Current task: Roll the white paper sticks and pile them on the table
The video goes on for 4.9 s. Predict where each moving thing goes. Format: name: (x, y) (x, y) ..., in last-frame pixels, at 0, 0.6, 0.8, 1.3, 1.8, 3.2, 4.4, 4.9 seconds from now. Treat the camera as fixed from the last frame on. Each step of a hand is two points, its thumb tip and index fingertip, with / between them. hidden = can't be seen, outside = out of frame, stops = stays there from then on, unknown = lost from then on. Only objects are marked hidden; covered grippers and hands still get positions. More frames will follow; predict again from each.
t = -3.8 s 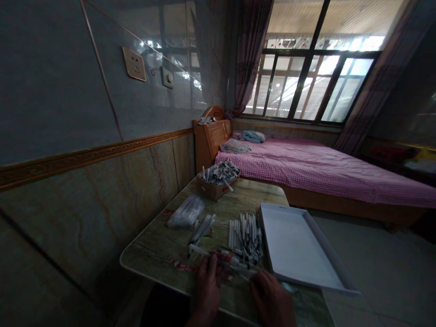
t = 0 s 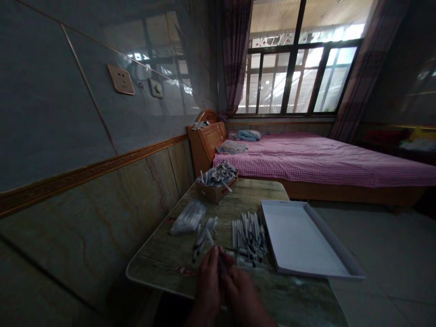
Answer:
white pen-like stick: (215, 250) (216, 249) (225, 242) (245, 239) stops
white pen-like stick: hidden hidden hidden hidden hidden (214, 243) (209, 251) (211, 250)
left hand: (219, 247)/(222, 252) (223, 246)/(220, 242) (234, 246)/(228, 236) (240, 250)/(240, 238) (228, 252)/(228, 242) (203, 254)/(203, 257) (212, 248)/(213, 253) (213, 242)/(216, 249)
right hand: (217, 271)/(215, 286) (247, 256)/(243, 267) (252, 253)/(252, 253) (249, 274)/(242, 272) (244, 279)/(234, 275) (250, 269)/(243, 261) (215, 270)/(214, 287) (218, 262)/(213, 278)

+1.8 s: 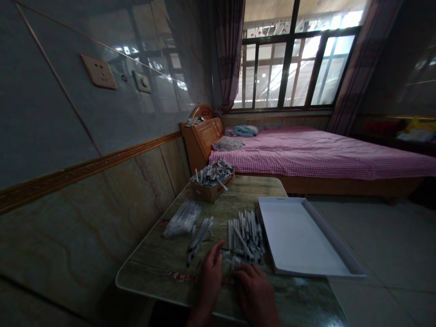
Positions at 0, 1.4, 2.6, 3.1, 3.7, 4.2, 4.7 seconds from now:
white pen-like stick: hidden (209, 246) (203, 255) (205, 254) (198, 249) (202, 248) hidden
left hand: (223, 254)/(224, 243) (196, 258)/(198, 260) (205, 253)/(207, 256) (206, 246)/(210, 252) (199, 238)/(200, 246) (209, 248)/(211, 252) (227, 270)/(232, 264)
right hand: (241, 281)/(231, 278) (246, 272)/(239, 263) (209, 275)/(208, 293) (212, 267)/(207, 283) (207, 280)/(215, 294) (239, 260)/(238, 265) (244, 256)/(241, 262)

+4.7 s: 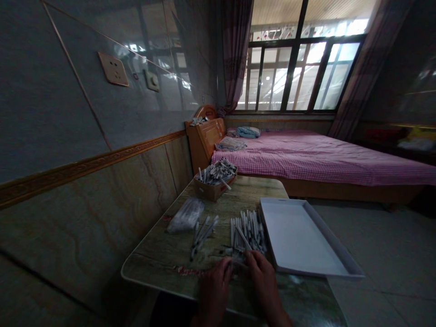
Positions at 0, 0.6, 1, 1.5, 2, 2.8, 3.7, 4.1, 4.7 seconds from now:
left hand: (230, 267)/(234, 261) (231, 271)/(236, 266) (233, 273)/(236, 268) (233, 272)/(237, 267) (230, 269)/(235, 266) (232, 271)/(235, 265) (232, 275)/(235, 265) (229, 272)/(233, 263) (216, 265)/(217, 247)
right hand: (247, 253)/(243, 260) (247, 260)/(243, 261) (247, 260)/(244, 262) (247, 257)/(250, 269) (249, 256)/(246, 262) (251, 251)/(245, 249) (259, 254)/(258, 260) (280, 251)/(281, 258) (275, 251)/(273, 254)

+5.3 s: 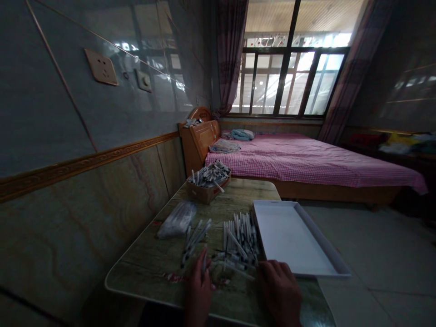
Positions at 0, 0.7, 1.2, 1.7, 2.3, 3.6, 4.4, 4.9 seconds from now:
white pen-like stick: (204, 263) (224, 269) (215, 260) (210, 245) stops
white pen-like stick: hidden hidden hidden (200, 234) (200, 235) (210, 253) (205, 265) (203, 267)
left hand: (206, 269)/(205, 252) (218, 286)/(220, 265) (209, 278)/(212, 259) (202, 256)/(207, 244) (192, 247)/(195, 243) (216, 268)/(219, 266) (211, 266)/(212, 268) (211, 266)/(211, 266)
right hand: (261, 268)/(260, 270) (264, 275)/(264, 272) (261, 279)/(259, 280) (252, 289)/(252, 296) (252, 288)/(252, 294) (224, 273)/(216, 285) (222, 276)/(223, 289) (228, 267)/(225, 280)

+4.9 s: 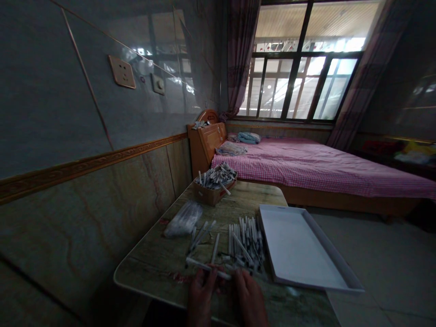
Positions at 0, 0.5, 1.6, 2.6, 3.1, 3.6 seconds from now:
white pen-like stick: (208, 269) (208, 269) (199, 269) (199, 267) (209, 267) (226, 258)
left hand: (216, 268)/(216, 269) (216, 267)/(215, 269) (206, 265)/(205, 266) (206, 264)/(207, 266) (215, 267)/(215, 269) (227, 276)/(229, 275)
right hand: (234, 271)/(230, 284) (231, 270)/(232, 284) (234, 260)/(227, 261) (261, 282)/(258, 289) (269, 271)/(268, 279) (261, 269)/(261, 280)

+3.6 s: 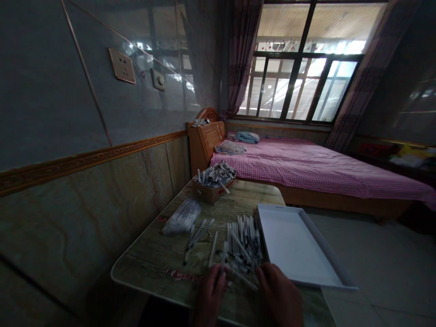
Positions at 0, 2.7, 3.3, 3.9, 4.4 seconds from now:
white pen-like stick: (224, 256) hidden (221, 254) (220, 247) (220, 247)
right hand: (259, 267)/(258, 277) (226, 270)/(221, 263) (224, 295)/(218, 286) (229, 299)/(223, 294) (233, 297)/(224, 292)

